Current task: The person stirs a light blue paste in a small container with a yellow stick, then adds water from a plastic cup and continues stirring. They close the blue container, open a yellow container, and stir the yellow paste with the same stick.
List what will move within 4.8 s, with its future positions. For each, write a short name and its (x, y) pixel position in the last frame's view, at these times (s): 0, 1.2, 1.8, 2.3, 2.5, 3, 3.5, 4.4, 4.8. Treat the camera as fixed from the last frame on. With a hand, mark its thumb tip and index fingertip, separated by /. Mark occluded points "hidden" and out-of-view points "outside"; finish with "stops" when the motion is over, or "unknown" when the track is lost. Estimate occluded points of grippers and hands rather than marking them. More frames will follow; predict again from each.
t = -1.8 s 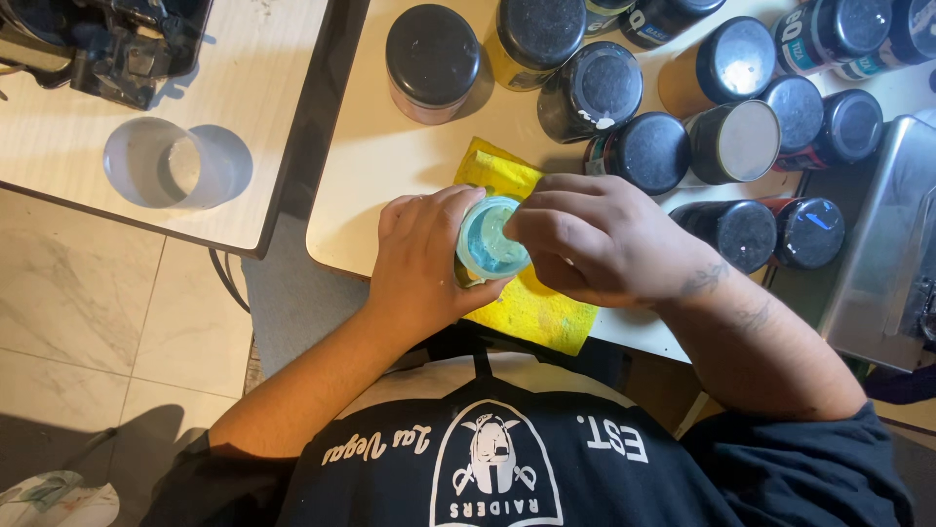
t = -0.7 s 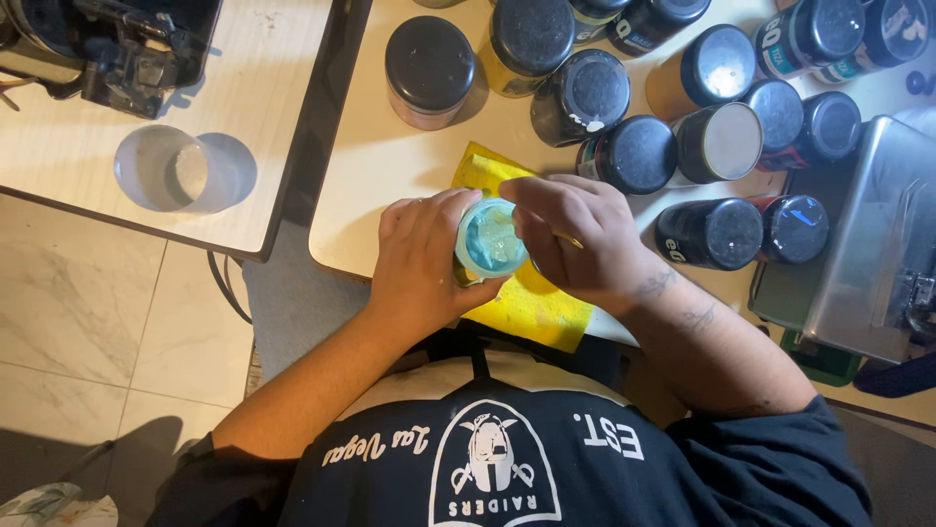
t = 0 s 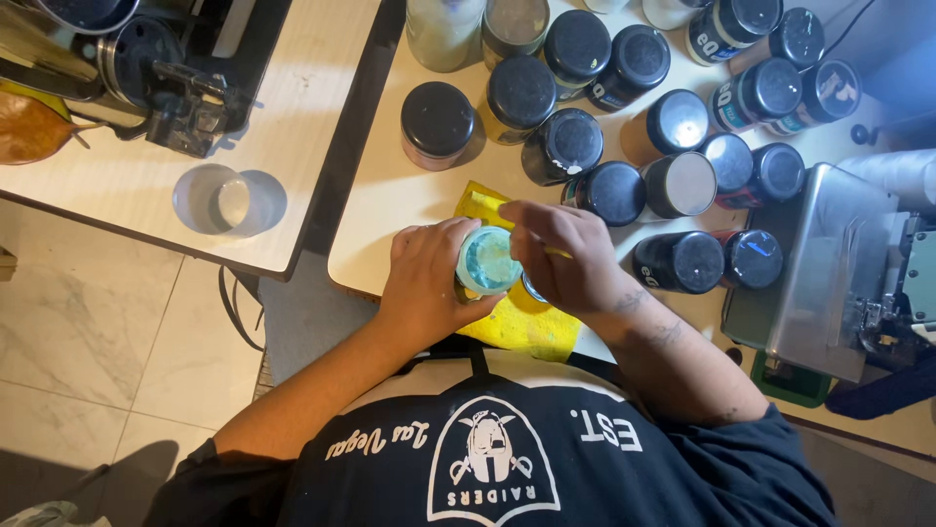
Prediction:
black lid with light blue smears: (538, 284) (538, 284) (538, 284) (538, 284) (538, 284) (538, 284) (538, 284) (558, 272) (530, 284)
yellow plastic stirring stick: (556, 252) (536, 253) (524, 265) (521, 250) (555, 235) (617, 263) (573, 333) (526, 311) (526, 311)
right hand: (525, 232)/(505, 215) (529, 225)/(508, 207) (495, 253)/(479, 243) (482, 248)/(457, 232) (555, 217)/(540, 187) (648, 237)/(658, 203) (581, 351)/(569, 343) (559, 303)/(547, 253) (526, 312)/(508, 254)

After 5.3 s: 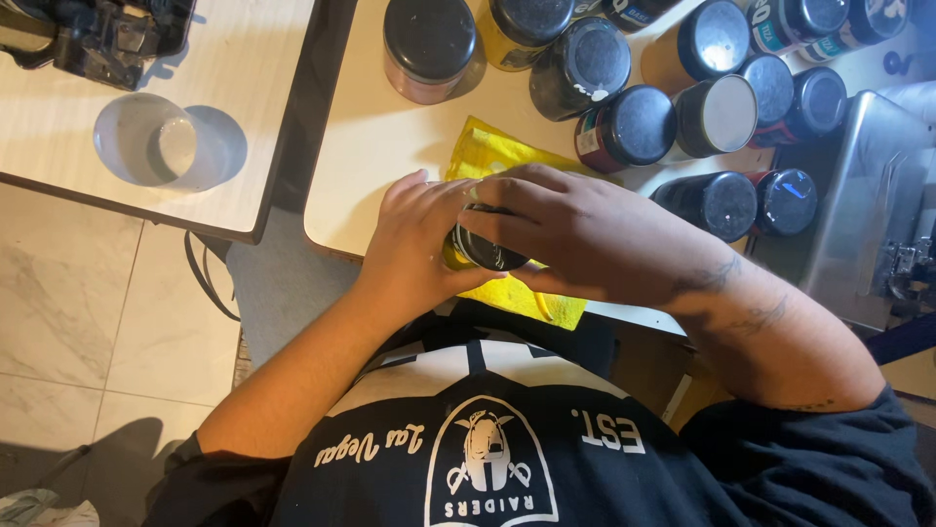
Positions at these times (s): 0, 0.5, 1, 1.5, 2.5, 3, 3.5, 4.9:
jar of light blue paste: (477, 242) (477, 237) (474, 234) (504, 281) (509, 239) (484, 254) (546, 238) outside
black lid with light blue smears: (490, 237) (488, 232) (489, 232) (540, 291) (545, 241) (516, 261) (611, 236) outside
yellow plastic stirring stick: (537, 299) hidden hidden hidden hidden hidden hidden (559, 253)
left hand: (506, 268)/(485, 192) (500, 262)/(483, 192) (481, 243)/(472, 196) (441, 218)/(509, 219) (457, 201)/(533, 195) (458, 164)/(521, 193) (496, 179)/(543, 186) (534, 211)/(543, 207)
right hand: (501, 275)/(460, 222) (448, 262)/(502, 198) (454, 258)/(513, 197) (515, 356)/(507, 233) (501, 310)/(529, 187) (492, 318)/(485, 212) (572, 294)/(587, 170) (750, 8)/outside

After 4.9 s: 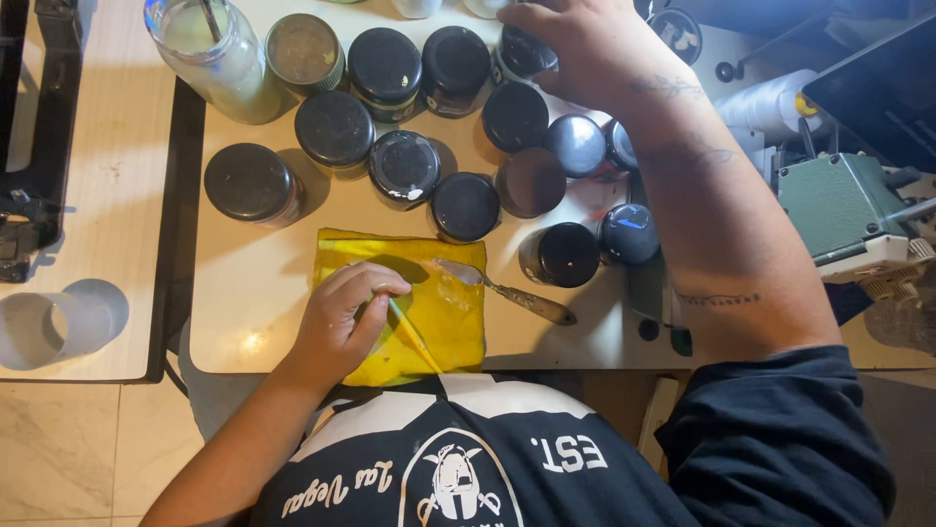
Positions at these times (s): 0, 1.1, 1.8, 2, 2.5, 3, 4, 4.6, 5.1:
yellow plastic stirring stick: (412, 335) (400, 312) (433, 309) (433, 311) (435, 313) (433, 347) hidden hidden hidden
jar of yellow paste: (389, 82) (389, 82) (389, 82) (391, 83) (385, 64) (400, 306) (395, 358) (388, 328) (396, 326)
black lid with yellow smears: (385, 63) (385, 63) (385, 63) (387, 64) (374, 45) (382, 292) (387, 358) (373, 331) (380, 335)
left hand: (390, 299)/(406, 289) (340, 286)/(371, 287) (406, 124)/(405, 60) (404, 93)/(389, 9) (394, 113)/(364, 6) (350, 353)/(430, 249) (427, 386)/(402, 308) (396, 377)/(387, 288) (410, 380)/(413, 295)
right hand: (546, 79)/(513, 14) (424, 367)/(425, 334) (459, 345)/(452, 330) (460, 354)/(455, 341) (464, 352)/(464, 343) (432, 369)/(450, 294) (364, 369)/(382, 312) (373, 362)/(391, 286) (381, 357)/(405, 293)

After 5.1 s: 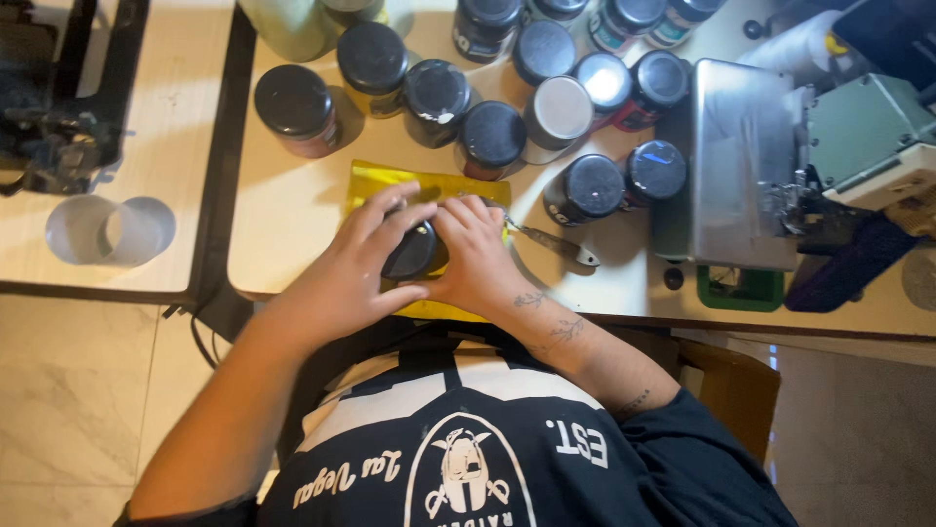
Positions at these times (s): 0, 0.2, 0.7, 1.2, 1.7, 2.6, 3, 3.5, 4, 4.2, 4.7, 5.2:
yellow plastic stirring stick: hidden hidden hidden hidden hidden (454, 231) (451, 243) (499, 224) (472, 206) (502, 201) (476, 223) (432, 230)
jar of yellow paste: (418, 250) (407, 258) (406, 251) (414, 250) (421, 262) (397, 256) (397, 256) (401, 256) (406, 240) stops
black lid with yellow smears: (404, 246) (394, 254) (393, 249) (398, 245) (404, 252) (296, 234) stops
left hand: (431, 298)/(436, 207) (396, 301)/(418, 222) (388, 296)/(421, 215) (436, 269)/(376, 213) (412, 291)/(406, 220) (332, 265)/(277, 192) (345, 285)/(295, 223) (416, 291)/(369, 209) (423, 277)/(378, 197) (424, 276)/(379, 199) (423, 266)/(375, 195) (422, 265)/(377, 199)
right hand: (403, 286)/(427, 223) (405, 292)/(415, 225) (401, 287)/(417, 224) (403, 284)/(412, 221) (405, 289)/(422, 227) (473, 250)/(465, 237) (488, 254)/(485, 251) (526, 243)/(524, 233) (507, 296)/(489, 215) (543, 203)/(517, 215) (496, 218)/(489, 223) (408, 229)/(405, 236)

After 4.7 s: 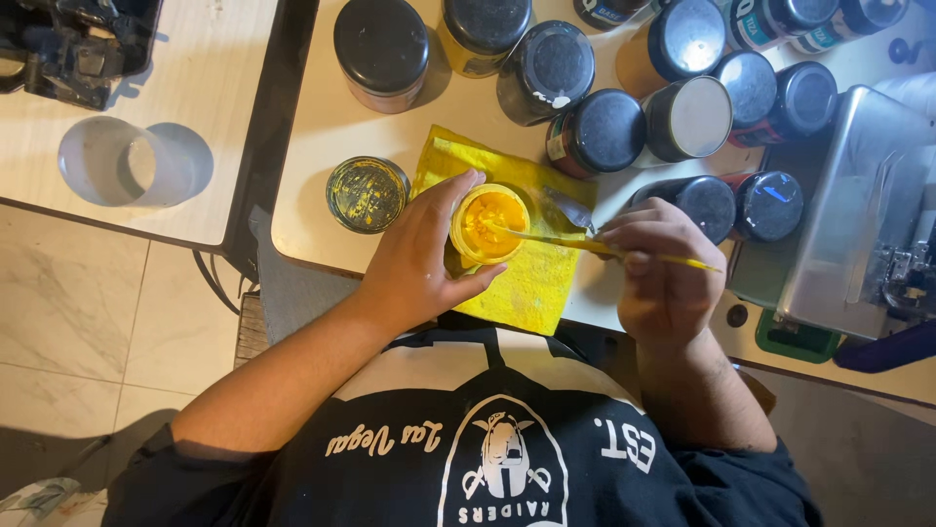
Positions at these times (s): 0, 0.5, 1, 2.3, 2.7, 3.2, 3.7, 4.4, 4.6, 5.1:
yellow plastic stirring stick: (603, 247) (549, 244) (574, 234) (551, 256) (577, 265) (568, 207) (572, 252) (573, 193) (600, 192) (623, 217)
right hand: (636, 253)/(612, 247) (522, 238)/(513, 243) (549, 226)/(540, 231) (528, 250)/(519, 250) (557, 267)/(548, 265) (555, 200)/(537, 208) (543, 240)/(539, 247) (556, 192)/(542, 208) (591, 180)/(572, 193) (611, 201)/(587, 215)

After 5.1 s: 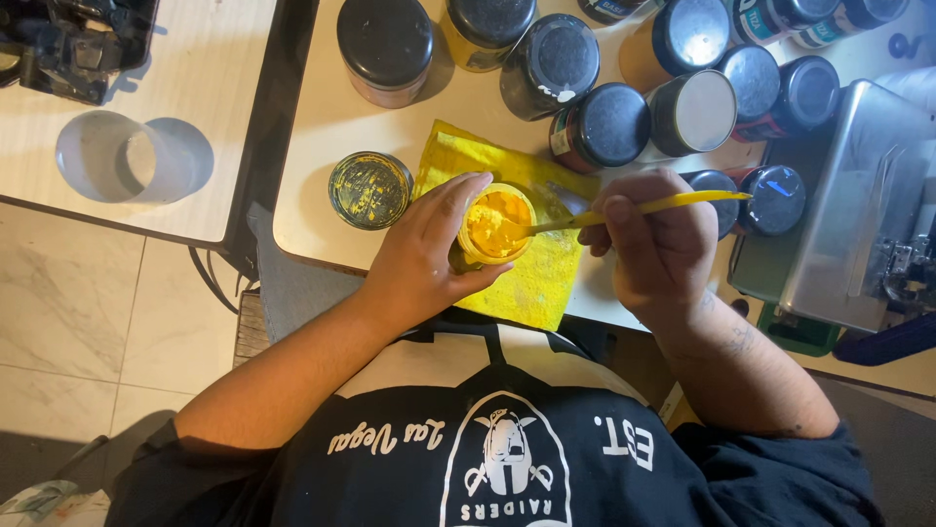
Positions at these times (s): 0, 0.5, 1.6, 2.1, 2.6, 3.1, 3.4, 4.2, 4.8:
yellow plastic stirring stick: (629, 211) (555, 226) (550, 232) (554, 233) (560, 236) (555, 241) (549, 241) (560, 240) (561, 219)
right hand: (618, 195)/(592, 209) (526, 222)/(527, 231) (521, 236)/(514, 234) (528, 230)/(518, 233) (528, 236)/(520, 238) (519, 252)/(512, 247) (517, 237)/(511, 235) (536, 236)/(531, 245) (538, 216)/(532, 228)

